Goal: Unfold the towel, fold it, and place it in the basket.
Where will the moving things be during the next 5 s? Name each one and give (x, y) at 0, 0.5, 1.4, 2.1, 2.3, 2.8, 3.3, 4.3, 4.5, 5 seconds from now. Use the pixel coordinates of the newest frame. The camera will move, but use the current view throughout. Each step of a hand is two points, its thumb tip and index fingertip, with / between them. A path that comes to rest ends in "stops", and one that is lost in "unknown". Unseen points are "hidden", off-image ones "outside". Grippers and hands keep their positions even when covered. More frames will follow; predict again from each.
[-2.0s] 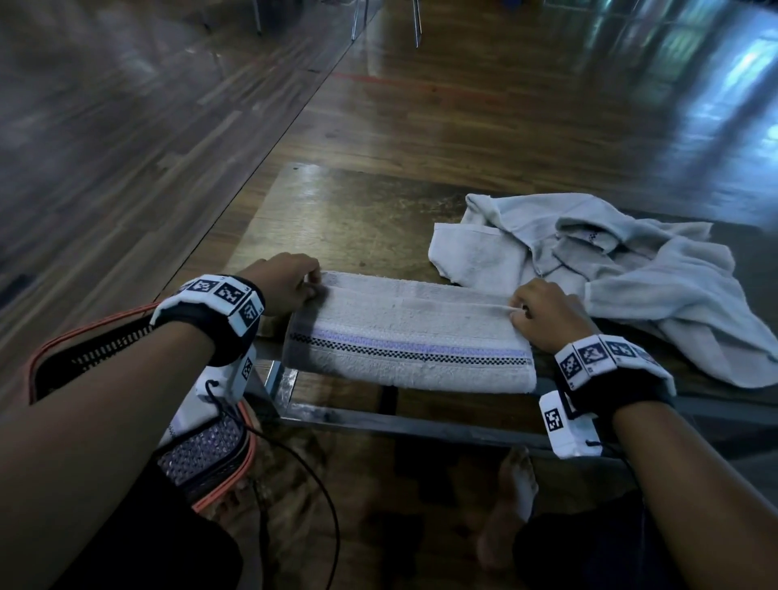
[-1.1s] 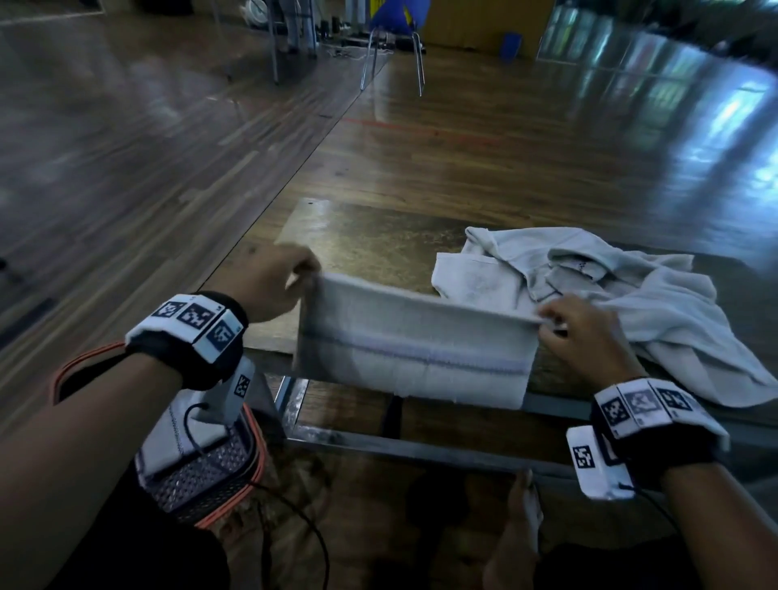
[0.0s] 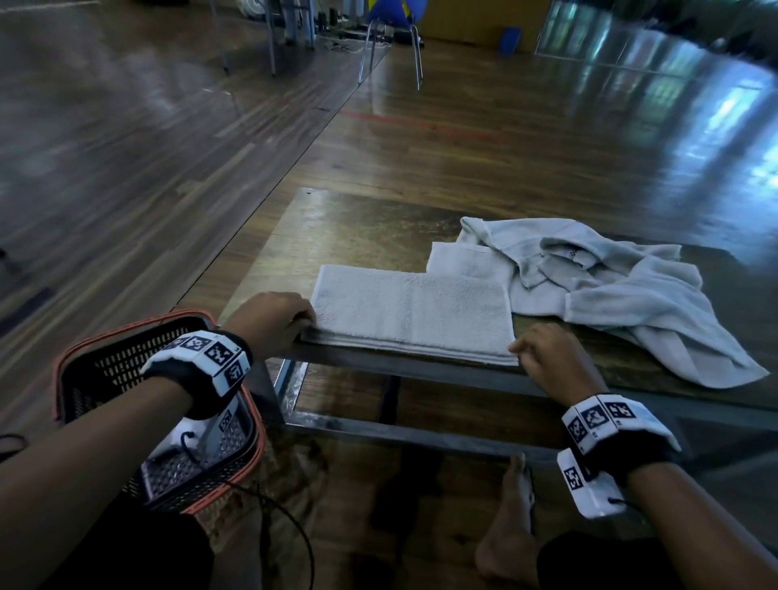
white towel with purple and checkered stripe: (413, 313) (409, 310) (416, 306) (411, 310) (411, 311) (392, 310) (375, 307) (423, 291) (430, 296) (436, 297)
left hand: (306, 320)/(313, 321) (375, 343)/(379, 331) (365, 324)/(358, 322) (386, 326)/(379, 291) (336, 315)/(324, 288) (316, 323)/(309, 347) (314, 316)/(297, 310) (451, 335)/(453, 319) (455, 354)/(458, 337) (444, 341)/(442, 331)
right hand: (525, 354)/(513, 354) (463, 349)/(458, 340) (484, 343)/(491, 343) (441, 328)/(456, 300) (472, 325)/(502, 301) (378, 273)/(388, 256) (325, 271)/(340, 263) (485, 255)/(476, 266) (489, 281)/(488, 286) (493, 286)/(491, 285)

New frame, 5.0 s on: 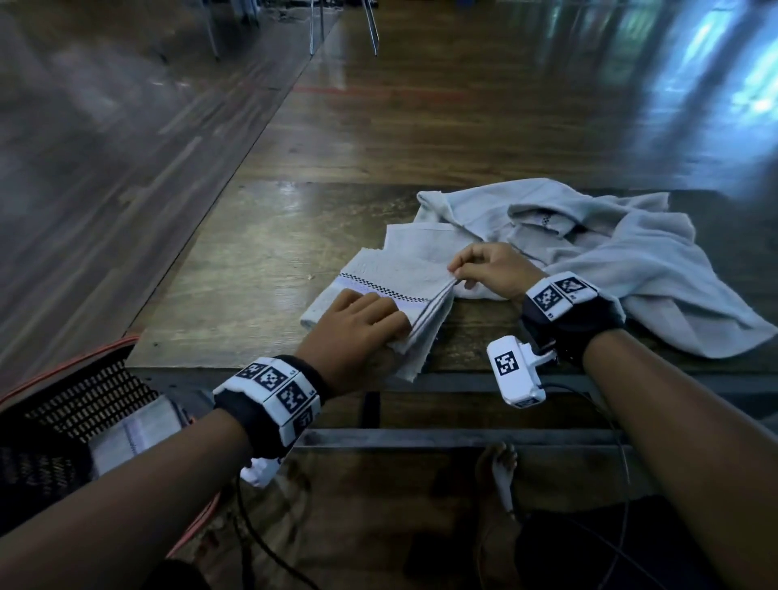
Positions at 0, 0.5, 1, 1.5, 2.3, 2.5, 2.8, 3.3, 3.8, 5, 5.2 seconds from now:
white towel with purple and checkered stripe: (387, 296) (385, 297) (386, 299) (379, 317) (376, 347) (375, 347) (374, 346) (374, 346) (378, 342) stops
left hand: (397, 351)/(395, 339) (419, 374)/(409, 363) (388, 271)/(375, 227) (379, 283)/(358, 278) (333, 305)/(327, 288) (332, 303)/(330, 285) (319, 295)/(322, 285) (317, 294)/(324, 289) (315, 296)/(318, 299) (315, 292)/(320, 296) (314, 288)/(316, 293)
right hand: (456, 272)/(451, 272) (450, 282)/(445, 282) (431, 259)/(439, 250) (411, 344)/(424, 291) (407, 291)/(420, 278) (401, 298)/(409, 280) (407, 288)/(406, 284) (403, 293)/(395, 281) (414, 281)/(415, 275) (401, 279)/(400, 280) (400, 274)/(404, 278)

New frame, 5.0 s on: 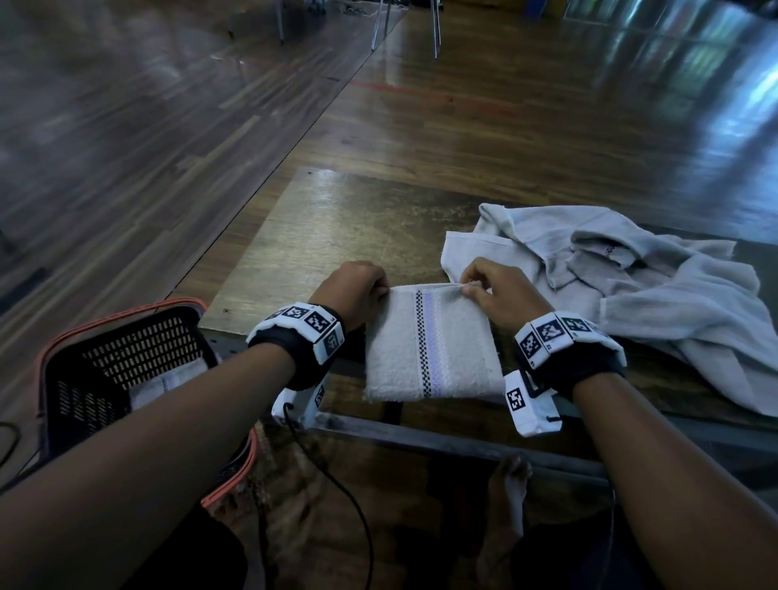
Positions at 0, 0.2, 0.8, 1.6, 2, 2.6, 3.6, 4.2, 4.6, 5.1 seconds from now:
white towel with purple and checkered stripe: (433, 343) (433, 341) (434, 340) (430, 341) (429, 335) (428, 333) (144, 438) (178, 395) stops
left hand: (378, 286)/(381, 290) (378, 281)/(377, 286) (404, 288)/(401, 288) (394, 281)/(399, 273) (413, 319)/(400, 286) (382, 309)/(375, 340) (75, 457)/(99, 442) (132, 410)/(131, 399) (125, 404)/(111, 391) (160, 391)/(140, 377)
right hand: (463, 286)/(463, 287) (462, 281)/(465, 286) (461, 281)/(470, 284) (467, 292)/(463, 276) (442, 326)/(450, 296) (457, 323)/(475, 339) (184, 415)/(179, 412) (201, 375)/(204, 368) (191, 374)/(199, 353) (181, 387)/(185, 365)

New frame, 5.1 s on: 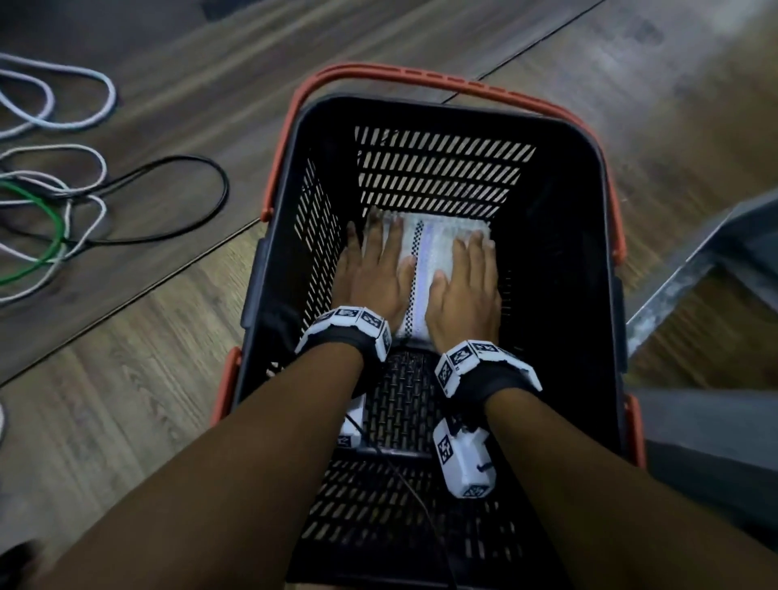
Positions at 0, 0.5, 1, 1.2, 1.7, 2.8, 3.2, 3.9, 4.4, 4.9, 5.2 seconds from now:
white towel with purple and checkered stripe: (419, 277) (438, 362) stops
left hand: (410, 256)/(394, 213) (424, 380)/(379, 351) unknown
right hand: (441, 270)/(461, 235) (537, 381)/(562, 357) unknown

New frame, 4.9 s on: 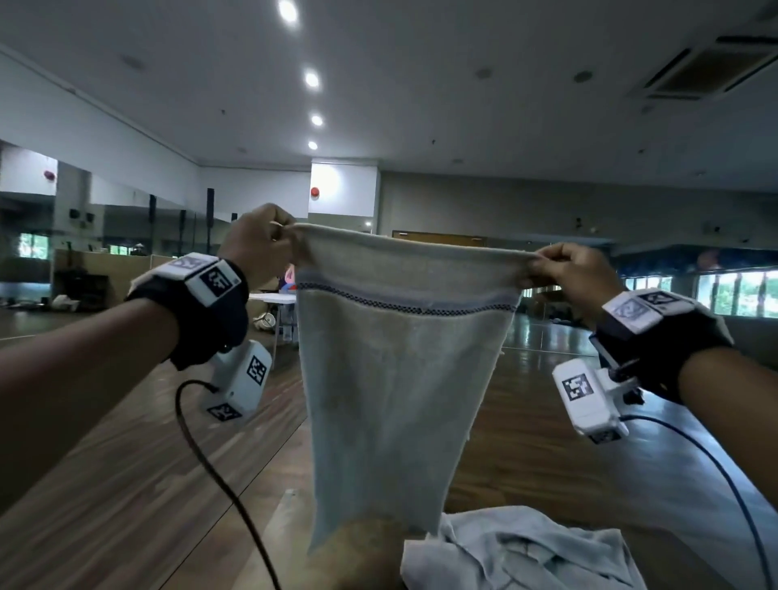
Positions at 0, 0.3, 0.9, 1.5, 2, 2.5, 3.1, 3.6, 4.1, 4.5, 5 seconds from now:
white towel with purple and checkered stripe: (395, 371) (387, 424) outside outside outside outside outside outside outside outside outside
left hand: (297, 233)/(295, 229) (296, 318)/(287, 323) outside outside outside outside outside outside outside outside/(288, 576) outside
right hand: (530, 262)/(530, 260) (509, 339)/(509, 343) outside outside outside outside outside outside outside/(454, 587) outside outside

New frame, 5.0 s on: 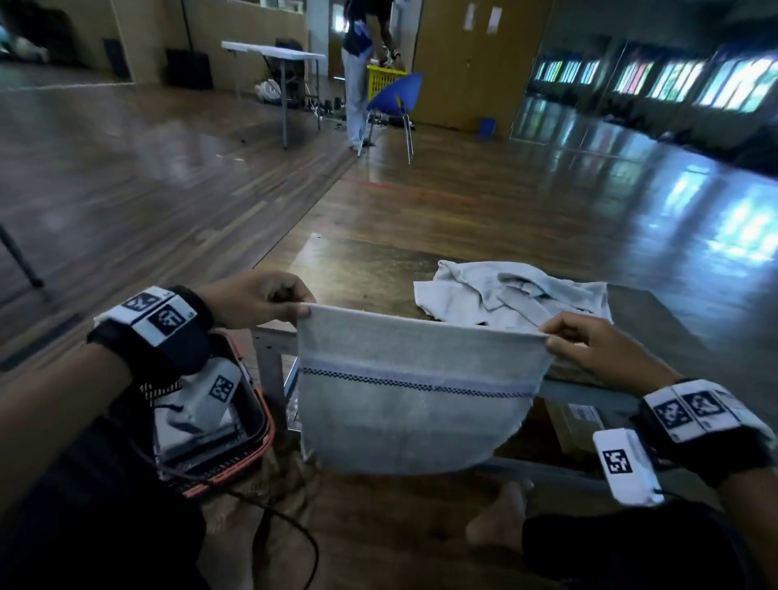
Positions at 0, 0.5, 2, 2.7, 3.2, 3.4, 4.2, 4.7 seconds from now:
white towel with purple and checkered stripe: (411, 389) (438, 226) (408, 337) (408, 335) (410, 335) (413, 320) (406, 310) (404, 309)
left hand: (312, 314)/(310, 317) (315, 132)/(315, 134) (335, 325)/(337, 325) (340, 298)/(339, 297) (348, 295)/(347, 295) (348, 281)/(346, 278) (331, 317)/(336, 315) (351, 336)/(349, 324)
right hand: (544, 342)/(538, 342) (580, 196)/(576, 186) (488, 353)/(483, 351) (480, 316)/(479, 317) (478, 314)/(474, 315) (489, 293)/(483, 290) (481, 343)/(476, 338) (466, 342)/(462, 337)

